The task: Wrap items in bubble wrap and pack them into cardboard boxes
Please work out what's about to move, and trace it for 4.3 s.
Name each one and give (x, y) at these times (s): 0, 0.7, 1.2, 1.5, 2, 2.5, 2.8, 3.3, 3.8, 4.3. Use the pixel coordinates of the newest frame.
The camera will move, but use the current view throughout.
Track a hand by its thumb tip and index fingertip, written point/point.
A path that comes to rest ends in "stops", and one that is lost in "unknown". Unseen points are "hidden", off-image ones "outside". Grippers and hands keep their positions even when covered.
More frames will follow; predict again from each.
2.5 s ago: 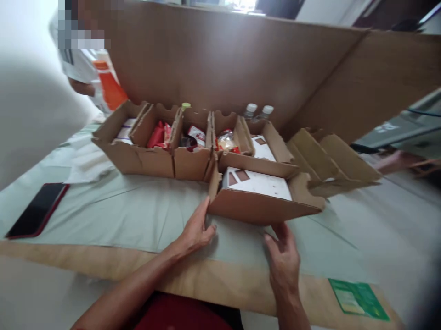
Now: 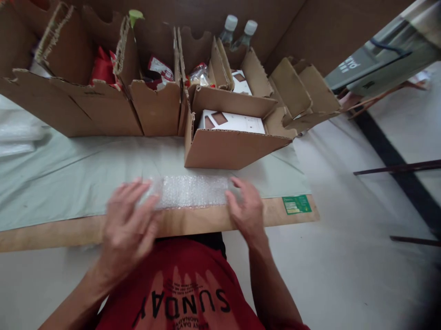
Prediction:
bubble wrap strip: (191, 192) (199, 192) (179, 197) (147, 198) (151, 181) (151, 177) (152, 176) (152, 179) (152, 179) (151, 186)
left hand: (158, 212)/(166, 194) (175, 200)/(174, 181) (148, 199)/(146, 193) (136, 218)/(131, 201) (140, 222)/(140, 203) (138, 210)/(141, 207) (138, 201)/(139, 198) (141, 209)/(137, 193) (143, 195)/(144, 185) (142, 194)/(143, 187)
right hand: (223, 191)/(223, 179) (239, 192)/(236, 182) (214, 185)/(208, 184) (157, 160)/(142, 152) (168, 220)/(156, 201) (163, 216)/(157, 195) (167, 201)/(162, 189) (160, 204)/(154, 203) (163, 202)/(155, 194) (164, 203)/(157, 194)

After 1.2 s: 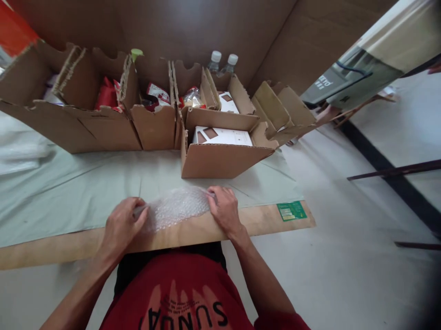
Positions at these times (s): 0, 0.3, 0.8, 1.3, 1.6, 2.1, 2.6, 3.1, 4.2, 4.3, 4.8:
bubble wrap strip: (176, 206) (147, 207) (151, 192) (151, 187) (153, 187) (152, 189) (153, 189) (152, 196) (158, 206) (156, 210) (168, 227)
left hand: (147, 209)/(144, 204) (135, 228)/(130, 212) (138, 232)/(138, 214) (136, 220)/(139, 218) (137, 212)/(138, 209) (140, 220)/(136, 204) (142, 206)/(143, 196) (140, 205)/(141, 198) (143, 223)/(145, 211) (150, 221)/(153, 210) (162, 229)/(164, 226)
right hand: (209, 193)/(204, 192) (155, 171)/(141, 165) (166, 230)/(154, 211) (161, 226)/(155, 205) (164, 211)/(160, 199) (158, 214)/(152, 214) (161, 212)/(153, 205) (161, 213)/(155, 204) (163, 209)/(159, 203) (161, 215)/(156, 209) (165, 242)/(160, 212)

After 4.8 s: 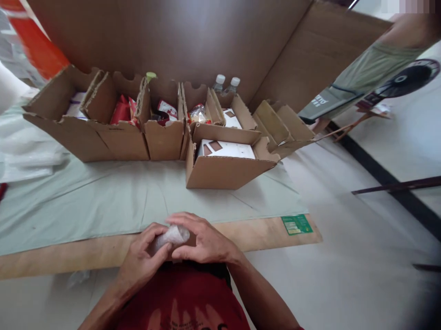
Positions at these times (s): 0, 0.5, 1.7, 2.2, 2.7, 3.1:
cardboard box holding a white carton: (229, 158) (229, 158) (229, 158) (229, 158) (228, 159) (173, 178)
bubble wrap strip: (172, 238) (218, 188) (200, 149) (199, 153) stops
left hand: (168, 240)/(169, 237) (167, 204)/(171, 201) (177, 186)/(180, 185) (176, 185)/(178, 184) unknown
right hand: (171, 254)/(166, 222) (229, 183)/(230, 176) (202, 142)/(202, 145) (209, 143)/(210, 148) (251, 174)/(255, 164) (208, 198)/(217, 172)

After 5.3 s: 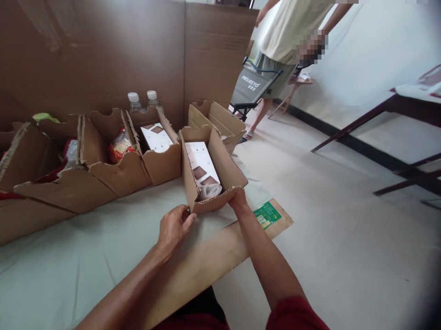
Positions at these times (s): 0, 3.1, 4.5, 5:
cardboard box holding a white carton: (209, 171) (191, 130) stops
cardboard box holding a white carton: (157, 145) (206, 198) (134, 192) (145, 193)
left hand: (191, 215)/(190, 211) (111, 247)/(112, 217) (125, 233)/(113, 217) (124, 239)/(110, 218)
right hand: (225, 169)/(220, 169) (234, 242)/(243, 213) (93, 246)/(98, 215) (188, 200)/(192, 184)

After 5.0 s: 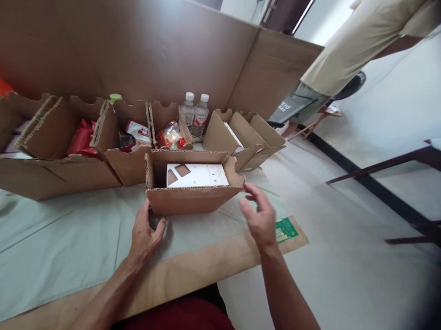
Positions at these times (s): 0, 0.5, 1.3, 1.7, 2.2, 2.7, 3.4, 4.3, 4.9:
bubble wrap strip: hidden hidden outside outside (125, 281) (161, 270) (170, 237) (175, 235) (141, 274)
right hand: (238, 197)/(239, 185) (215, 209)/(217, 196) (154, 228)/(151, 226) (150, 233)/(147, 225) (142, 262)/(135, 242) (162, 289)/(160, 267) (223, 218)/(231, 207) (222, 215)/(223, 205) (188, 288)/(190, 248)

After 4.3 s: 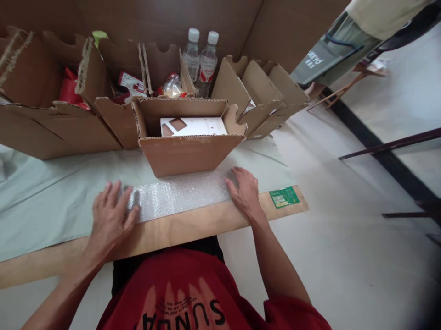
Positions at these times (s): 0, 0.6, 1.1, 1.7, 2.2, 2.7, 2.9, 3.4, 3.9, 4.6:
bubble wrap strip: (181, 196) (149, 223) (143, 218) (133, 196) (129, 194) (131, 198) (130, 199) (131, 195) (134, 228) (188, 150)
left hand: (137, 206)/(135, 191) (89, 180)/(91, 170) (123, 258)/(141, 233) (128, 226)/(119, 208) (125, 219)/(123, 208) (123, 218)/(121, 205) (125, 224)/(122, 209) (115, 212)/(111, 201) (136, 233)/(137, 220) (132, 193)/(142, 182)
right hand: (228, 181)/(229, 173) (192, 237)/(194, 207) (167, 244)/(162, 243) (159, 229)/(146, 227) (150, 218)/(144, 212) (145, 219)/(139, 208) (146, 219)/(138, 211) (145, 208)/(137, 200) (137, 233)/(141, 201) (195, 145)/(197, 130)

